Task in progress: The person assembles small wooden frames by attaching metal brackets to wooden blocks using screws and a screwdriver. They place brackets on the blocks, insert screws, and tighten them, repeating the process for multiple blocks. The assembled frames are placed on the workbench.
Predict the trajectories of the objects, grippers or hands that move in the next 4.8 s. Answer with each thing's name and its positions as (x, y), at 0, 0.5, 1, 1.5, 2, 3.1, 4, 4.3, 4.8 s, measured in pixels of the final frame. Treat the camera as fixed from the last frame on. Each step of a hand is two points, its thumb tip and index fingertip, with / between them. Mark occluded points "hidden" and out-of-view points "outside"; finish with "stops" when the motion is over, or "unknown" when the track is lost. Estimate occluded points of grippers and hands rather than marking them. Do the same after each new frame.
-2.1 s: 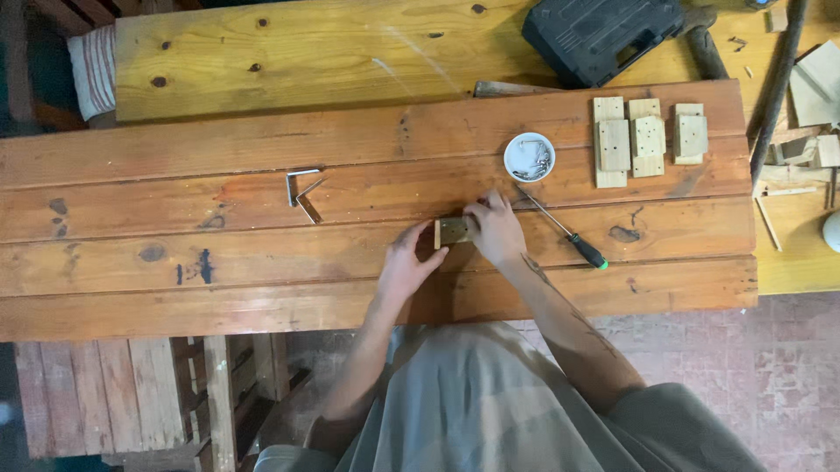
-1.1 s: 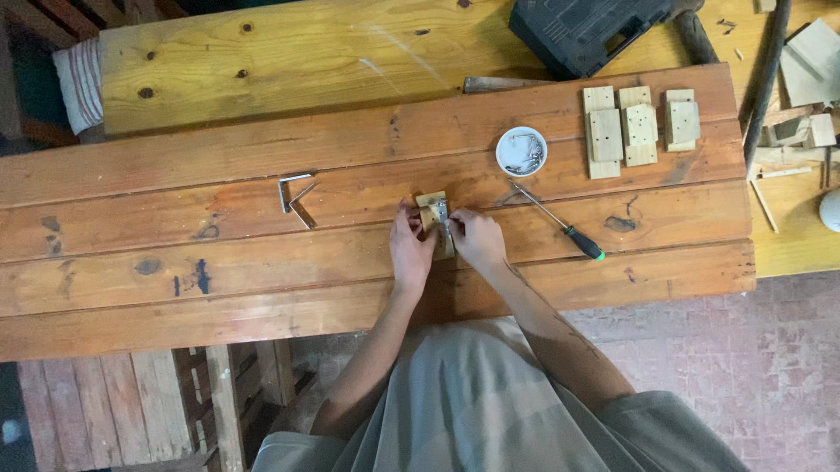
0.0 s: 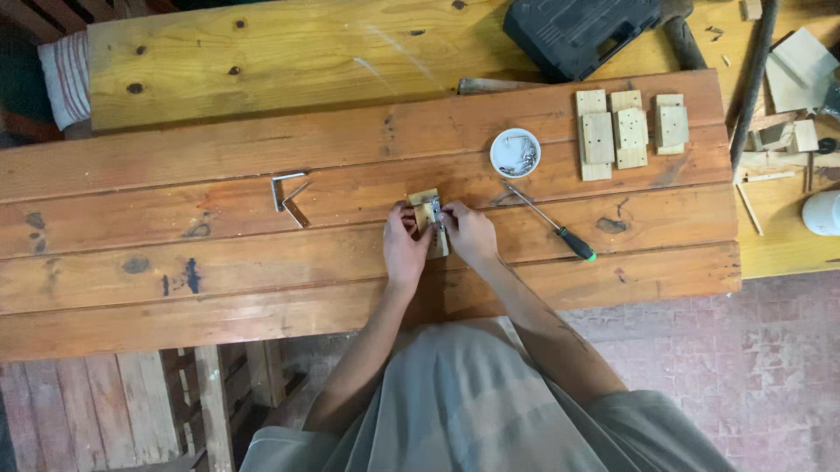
left hand: (436, 226)/(402, 204) (433, 230)/(418, 234) (431, 232)/(436, 215) (435, 226)/(435, 219) (431, 229)/(433, 223) (433, 226)/(434, 220) (441, 236)/(444, 227) (440, 232)/(442, 225) (442, 225)/(438, 223)
right hand: (444, 218)/(444, 213) (442, 217)/(443, 214) (444, 218)/(445, 213) (507, 147)/(505, 146) (495, 177)/(489, 174) (447, 228)/(473, 212) (441, 227)/(462, 220) (453, 226)/(469, 220) (566, 252)/(584, 238)

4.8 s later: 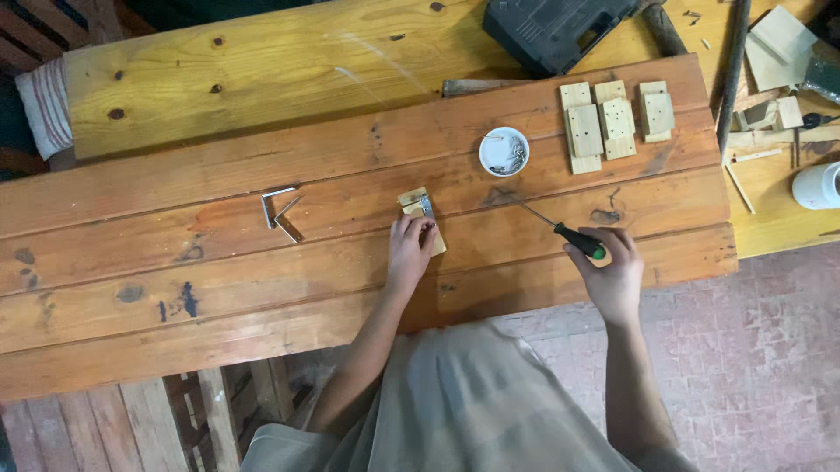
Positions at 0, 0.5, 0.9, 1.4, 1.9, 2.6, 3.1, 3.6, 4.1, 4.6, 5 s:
screwdriver with black and green handle: (558, 228) (502, 193) (466, 220) (461, 220) (449, 216) (429, 224) (436, 220) (436, 229) (436, 227) (510, 223) (504, 224)
right hand: (562, 246)/(579, 231) (481, 199)/(502, 179) (455, 221)/(472, 204) (455, 221)/(469, 204) (442, 222)/(449, 202) (437, 233)/(431, 217) (442, 226)/(441, 213) (437, 233)/(451, 226) (429, 230)/(447, 226) (528, 233)/(541, 220) (524, 186)/(527, 180)

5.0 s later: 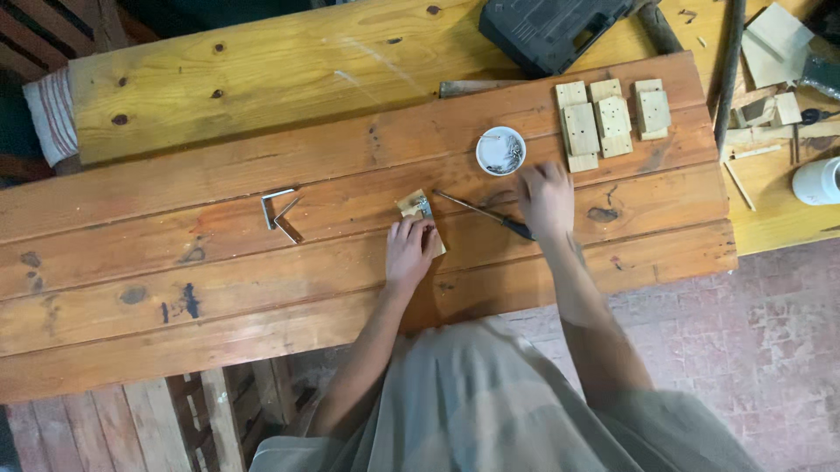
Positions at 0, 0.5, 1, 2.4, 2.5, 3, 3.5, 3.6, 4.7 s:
screwdriver with black and green handle: (500, 219) (500, 219) (500, 219) (500, 219) (500, 219) (500, 219) (526, 216) (527, 208) (449, 204)
left hand: (436, 231)/(432, 225) (435, 236)/(428, 217) (436, 237)/(427, 221) (427, 226)/(422, 227) (422, 219)/(421, 219) (424, 215)/(423, 208) (423, 215)/(421, 212) stops
right hand: (520, 182)/(522, 176) (497, 167)/(496, 159) (432, 212)/(429, 207) (426, 210)/(439, 199) (426, 211)/(439, 199) (442, 215)/(456, 200) (533, 230)/(544, 209) (525, 215)/(540, 197) (439, 206)/(446, 198)

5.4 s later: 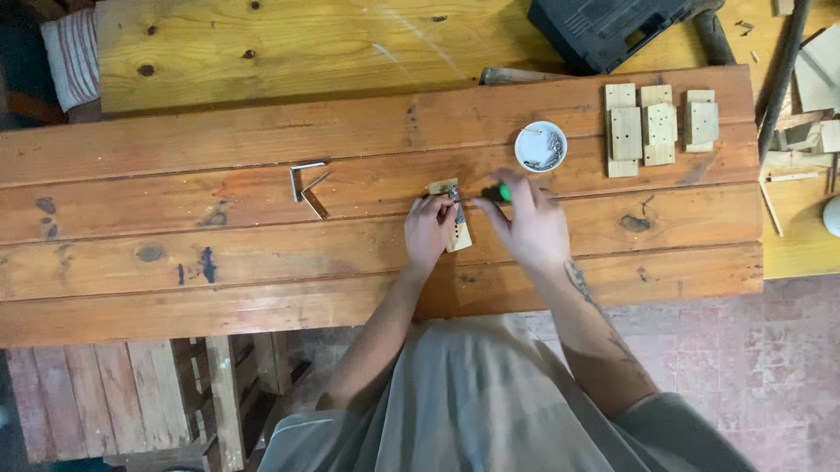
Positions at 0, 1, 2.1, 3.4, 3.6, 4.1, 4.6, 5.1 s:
L-shaped wooden frame with metal bracket: (453, 215) (451, 212) (450, 208) (426, 226) (398, 214) (386, 201) (382, 206) (380, 205)
screwdriver with black and green handle: (495, 194) (499, 190) (538, 195) (558, 203) stops
left hand: (455, 206)/(452, 205) (453, 206)/(448, 206) (453, 206)/(450, 205) (412, 197)/(402, 187) (386, 192)/(375, 194) (369, 180)/(369, 195) (363, 182)/(362, 195) (361, 185)/(362, 193)
right hand: (480, 196)/(498, 174) (470, 185)/(507, 181) (531, 193)/(542, 191) (440, 253)/(442, 220) (433, 227)/(434, 215) (422, 210)/(425, 202) (418, 214)/(416, 199) (413, 215)/(419, 201)

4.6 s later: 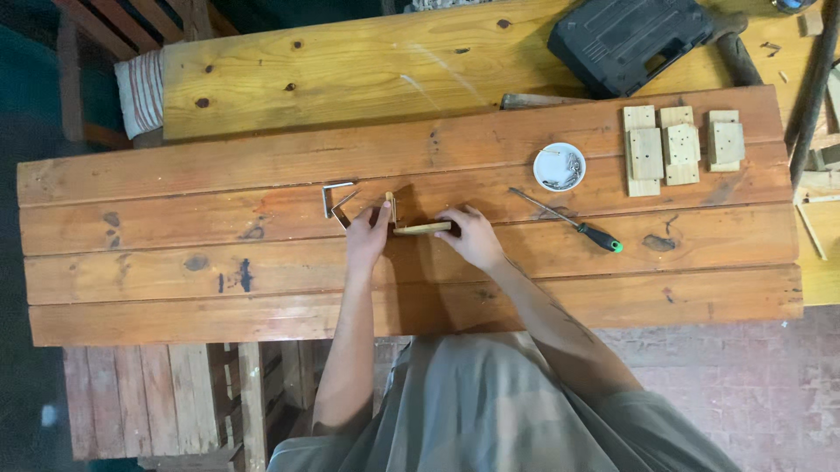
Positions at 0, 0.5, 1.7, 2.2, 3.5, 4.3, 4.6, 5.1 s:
short drilled wooden block: (646, 153) (646, 153) (646, 153) (646, 153) (646, 153) (654, 154) (546, 222) (496, 256)
left hand: (388, 203)/(387, 216) (386, 206)/(387, 213) (385, 208)/(385, 211) (385, 214)/(382, 213) (376, 231)/(373, 225) (537, 266)/(537, 254) (517, 242)/(501, 212) (478, 270)/(469, 255)
right hand: (439, 234)/(437, 219) (434, 234)/(440, 222) (431, 232)/(442, 221) (429, 233)/(442, 221) (434, 243)/(445, 214) (634, 185)/(664, 179) (556, 248)/(575, 233) (511, 276)/(511, 246)

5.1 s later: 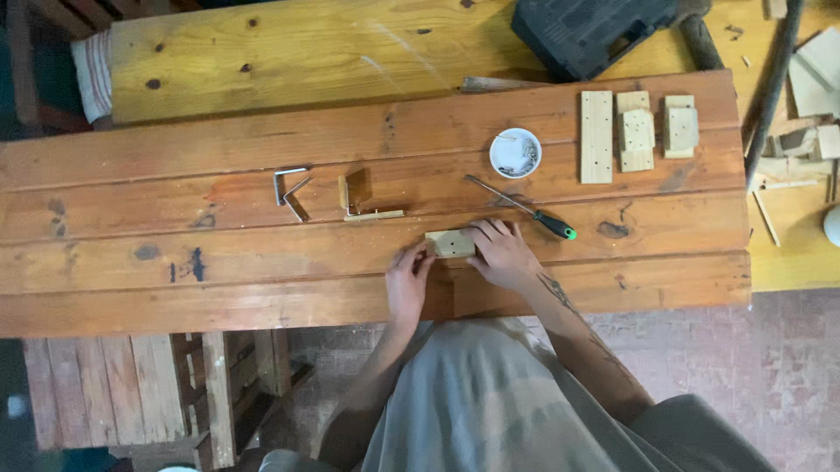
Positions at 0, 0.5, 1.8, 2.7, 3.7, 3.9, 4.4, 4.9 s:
metal L-bracket: (291, 199) (287, 202) (439, 249) (450, 220) stops
left hand: (433, 258)/(425, 244) (308, 222)/(288, 225) (434, 263)/(429, 246) (450, 238)/(444, 221) (447, 238)/(443, 219) (446, 236)/(446, 215) (450, 236)/(450, 217) (444, 231)/(448, 218)
right hand: (465, 264)/(466, 234) (294, 190)/(296, 190) (451, 256)/(456, 243) (453, 224)/(455, 221) (454, 225)/(453, 222) (453, 225)/(453, 223) (462, 214)/(462, 212) (529, 153)/(528, 155)

